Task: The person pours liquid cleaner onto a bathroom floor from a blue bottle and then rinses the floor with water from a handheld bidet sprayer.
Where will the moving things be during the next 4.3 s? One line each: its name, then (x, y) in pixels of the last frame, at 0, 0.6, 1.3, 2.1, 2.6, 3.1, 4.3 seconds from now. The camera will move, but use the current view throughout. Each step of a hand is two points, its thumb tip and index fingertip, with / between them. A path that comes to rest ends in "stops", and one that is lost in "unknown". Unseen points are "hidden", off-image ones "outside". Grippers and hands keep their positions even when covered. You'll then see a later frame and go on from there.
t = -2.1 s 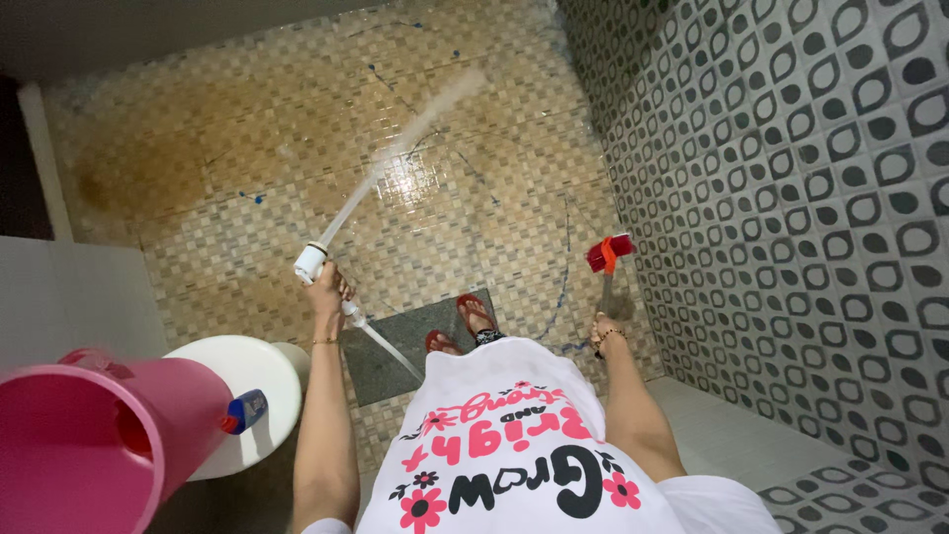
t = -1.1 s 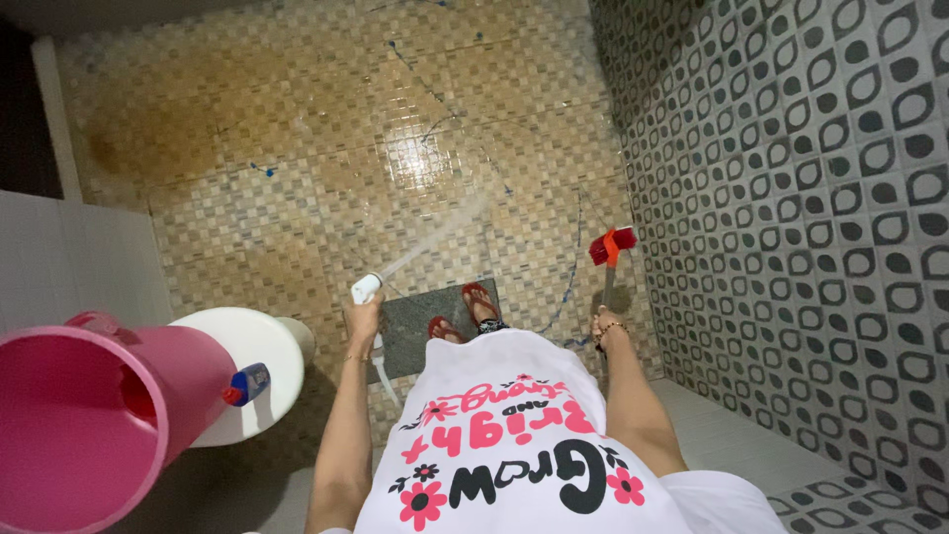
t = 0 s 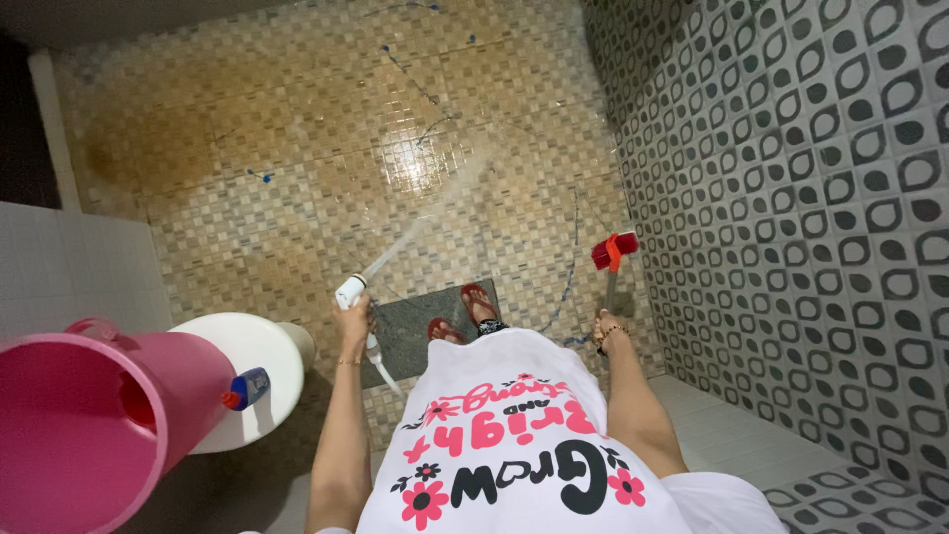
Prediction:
white handheld bidet sprayer: (351, 295) (306, 289) (257, 291) (278, 269) (281, 278) (263, 270) (461, 304)
red long-handled scrub brush: (614, 264) (614, 267) (609, 266) (614, 273) (607, 272) (606, 275) (636, 369)
left hand: (369, 293)/(366, 302) (325, 286)/(322, 297) (277, 283)/(275, 290) (298, 266)/(287, 268) (301, 272)/(297, 283) (285, 268)/(284, 277) (465, 317)/(460, 315)
right hand: (601, 306)/(596, 318) (601, 308)/(596, 321) (597, 307)/(592, 321) (601, 312)/(595, 325) (595, 312)/(590, 325) (594, 316)/(587, 329) (611, 405)/(601, 416)

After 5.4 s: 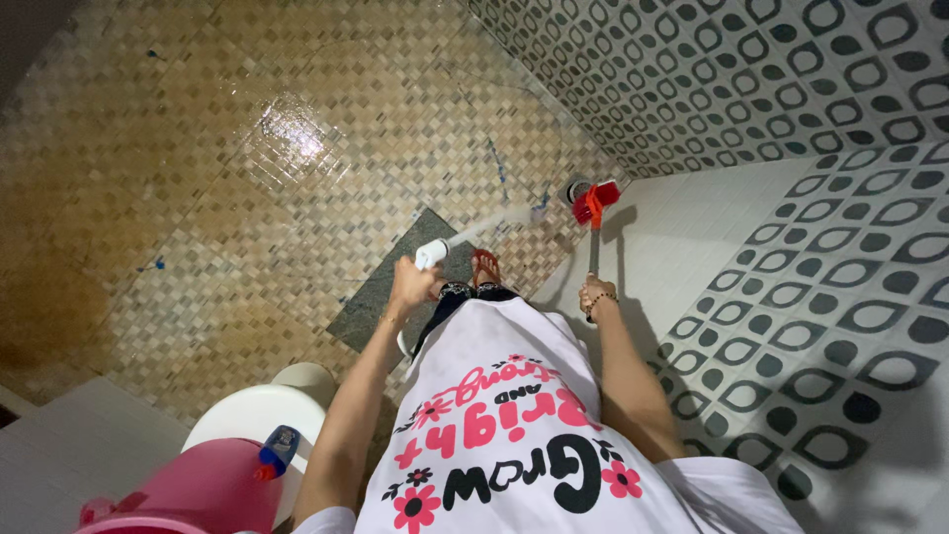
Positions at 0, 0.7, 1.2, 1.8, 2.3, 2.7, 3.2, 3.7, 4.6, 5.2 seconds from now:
white handheld bidet sprayer: (429, 258) (354, 256) (395, 254) (350, 264) (368, 262) (306, 283) (307, 277) (325, 321) (441, 377) (481, 376)
red long-handled scrub brush: (596, 223) (597, 221) (595, 215) (587, 215) (588, 210) (587, 216) (585, 208) (572, 209) (251, 71) (297, 149)
left hand: (436, 270)/(438, 268) (371, 255)/(369, 261) (409, 256)/(407, 266) (367, 262)/(366, 268) (384, 265)/(383, 268) (325, 278)/(324, 285) (327, 271)/(328, 280) (341, 315)/(344, 322) (438, 371)/(439, 376) (476, 367)/(482, 366)
right hand: (590, 271)/(583, 284) (592, 269)/(584, 284) (590, 267)/(583, 282) (585, 266)/(579, 281) (586, 262)/(579, 276) (584, 265)/(577, 280) (582, 259)/(577, 274) (574, 258)/(571, 272) (324, 63)/(332, 69) (342, 115)/(356, 112)

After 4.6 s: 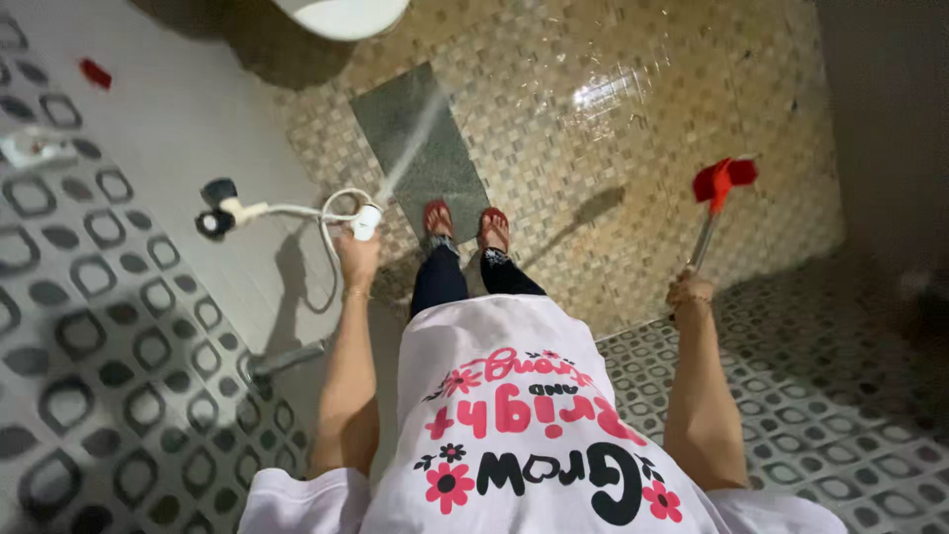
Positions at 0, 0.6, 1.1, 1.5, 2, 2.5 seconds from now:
white handheld bidet sprayer: (365, 225) (346, 263) (377, 280) (341, 225) (272, 225) (41, 136)
red long-handled scrub brush: (715, 208) (639, 207) (670, 245) (653, 205) (582, 128) (474, 58)
left hand: (374, 227)/(366, 223) (360, 262)/(356, 266) (389, 284)/(391, 284) (353, 226)/(351, 229) (282, 221)/(288, 226) (46, 103)/(49, 112)
right hand: (685, 265)/(679, 273) (643, 260)/(640, 274) (660, 292)/(653, 307) (648, 260)/(642, 279) (592, 182)/(586, 201) (500, 119)/(495, 139)

